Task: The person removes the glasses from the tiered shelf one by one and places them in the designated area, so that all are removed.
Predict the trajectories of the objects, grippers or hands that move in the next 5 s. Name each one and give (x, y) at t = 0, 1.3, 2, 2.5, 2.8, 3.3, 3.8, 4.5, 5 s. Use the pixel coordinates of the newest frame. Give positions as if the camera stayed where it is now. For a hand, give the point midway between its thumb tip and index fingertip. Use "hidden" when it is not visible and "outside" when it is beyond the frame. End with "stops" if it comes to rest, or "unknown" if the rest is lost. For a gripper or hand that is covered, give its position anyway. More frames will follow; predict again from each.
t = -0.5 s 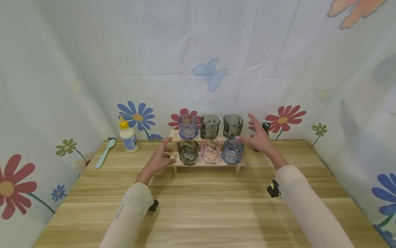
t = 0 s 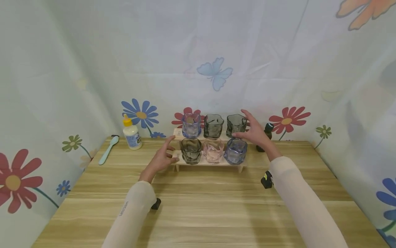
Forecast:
smoky gray glass: (236, 125) (236, 125) (236, 124) (243, 122) (249, 122) (259, 127) (263, 136) (265, 150) (265, 158)
right hand: (232, 122) (227, 123) (228, 122) (235, 118) (241, 118) (250, 123) (254, 132) (256, 145) (256, 153)

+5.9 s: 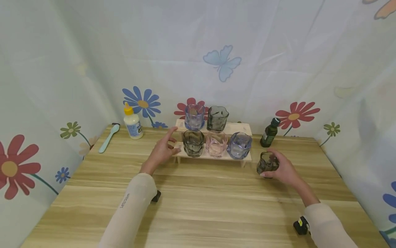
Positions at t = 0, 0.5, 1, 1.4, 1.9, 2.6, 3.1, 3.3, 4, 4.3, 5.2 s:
right hand: (258, 160) (256, 162) (258, 158) (259, 140) (239, 120) (219, 114) (210, 115) (209, 116) (208, 117) (208, 117) (213, 113)

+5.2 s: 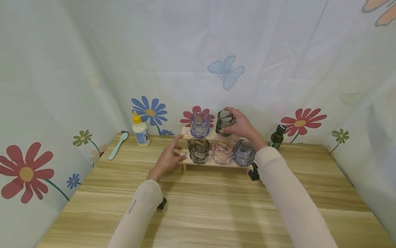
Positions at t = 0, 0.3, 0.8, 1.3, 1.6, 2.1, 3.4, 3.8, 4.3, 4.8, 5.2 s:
smoky gray glass: (226, 123) (233, 122) (249, 123) (267, 129) (279, 134) (294, 146) (296, 172) stops
right hand: (218, 120) (225, 118) (240, 119) (258, 125) (269, 130) (283, 140) (284, 167) (285, 168) (286, 166) (286, 144) (265, 130)

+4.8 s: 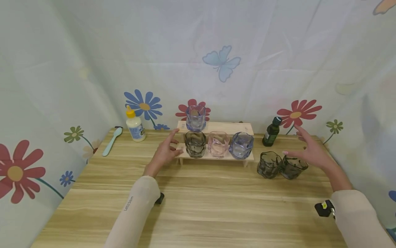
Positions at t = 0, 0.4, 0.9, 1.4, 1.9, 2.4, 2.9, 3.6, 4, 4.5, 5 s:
blue tinted glass: (196, 118) (196, 118) (196, 118) (196, 118) (196, 118) (195, 118) (195, 118) (197, 116) (205, 112) (221, 112) (244, 115)
right hand: (282, 137) (261, 123) (229, 114) (208, 110) (193, 112) (187, 114) (187, 115) (190, 113) (197, 109) (213, 109) (237, 110)

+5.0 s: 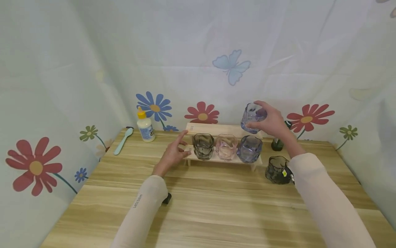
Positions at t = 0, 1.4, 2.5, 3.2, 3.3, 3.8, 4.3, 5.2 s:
blue tinted glass: (253, 118) (322, 145) (328, 170) stops
right hand: (246, 113) (314, 138) (320, 164) (319, 165) (319, 165) (321, 164) (325, 158) (292, 141)

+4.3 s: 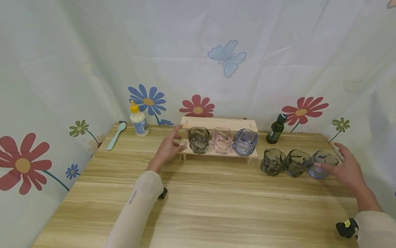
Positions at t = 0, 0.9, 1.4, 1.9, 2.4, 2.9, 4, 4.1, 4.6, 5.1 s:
blue tinted glass: (245, 142) (245, 142) (245, 142) (245, 142) (245, 142) (244, 142) (244, 142) (245, 142) (252, 143) (263, 148)
right hand: (319, 151) (287, 134) (260, 135) (243, 138) (239, 138) (237, 138) (237, 137) (238, 137) (245, 138) (255, 143)

